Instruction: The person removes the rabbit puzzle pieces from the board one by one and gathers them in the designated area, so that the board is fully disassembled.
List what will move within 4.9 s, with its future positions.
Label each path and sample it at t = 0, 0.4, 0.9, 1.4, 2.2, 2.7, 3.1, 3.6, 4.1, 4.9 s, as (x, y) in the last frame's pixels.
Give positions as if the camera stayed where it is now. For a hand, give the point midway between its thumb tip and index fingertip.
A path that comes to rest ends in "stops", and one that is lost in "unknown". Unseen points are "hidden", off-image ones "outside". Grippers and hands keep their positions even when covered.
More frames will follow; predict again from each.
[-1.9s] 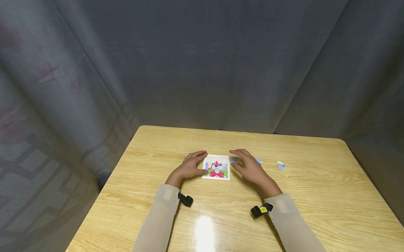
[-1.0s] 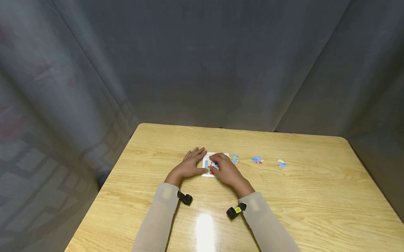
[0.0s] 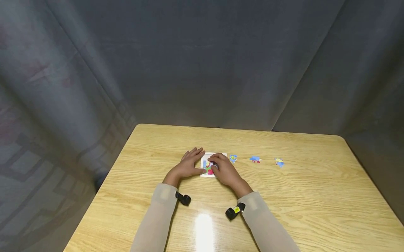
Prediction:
blue and white puzzle piece with yellow and red stripe: (206, 164) (207, 164) (207, 164) (208, 164) (207, 164) (207, 164) (207, 163) (208, 162) (212, 164) (235, 171)
right hand: (212, 164) (212, 164) (212, 164) (212, 164) (212, 163) (212, 163) (212, 163) (213, 163) (218, 165) (240, 172)

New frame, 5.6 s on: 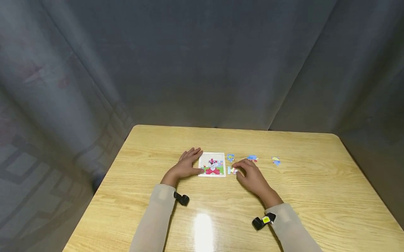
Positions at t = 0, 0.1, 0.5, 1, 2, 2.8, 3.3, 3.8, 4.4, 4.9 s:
right hand: (237, 171) (237, 171) (237, 171) (238, 172) (237, 170) (221, 156) (217, 162) stops

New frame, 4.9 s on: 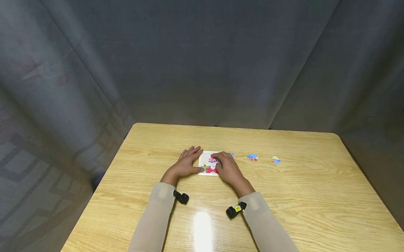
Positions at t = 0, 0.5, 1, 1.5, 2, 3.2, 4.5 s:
pink and white rabbit face puzzle piece: (212, 161) (213, 161) (213, 161) (213, 161) (214, 160) (244, 170) (256, 173)
right hand: (216, 160) (215, 161) (215, 161) (215, 161) (217, 160) (249, 169) (261, 173)

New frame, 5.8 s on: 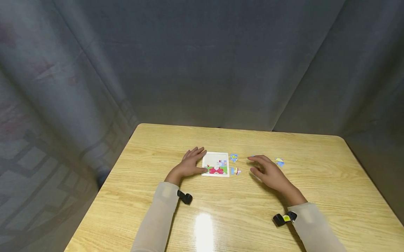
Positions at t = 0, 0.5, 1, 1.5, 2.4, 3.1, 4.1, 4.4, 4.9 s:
pale blue and white puzzle piece: (223, 163) (223, 163) (222, 164) (223, 163) (223, 163) (222, 164) (223, 164) (224, 164) (244, 168)
right hand: (253, 165) (233, 162) (224, 164) (225, 166) (227, 165) (226, 164) (227, 164) (229, 164) (248, 169)

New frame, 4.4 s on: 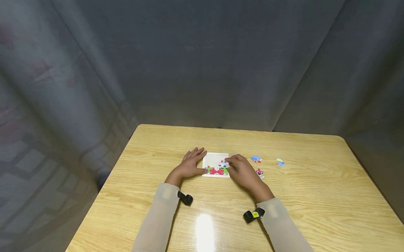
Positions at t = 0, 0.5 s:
pale blue and white puzzle piece: (224, 165) (244, 168)
right hand: (229, 165) (248, 170)

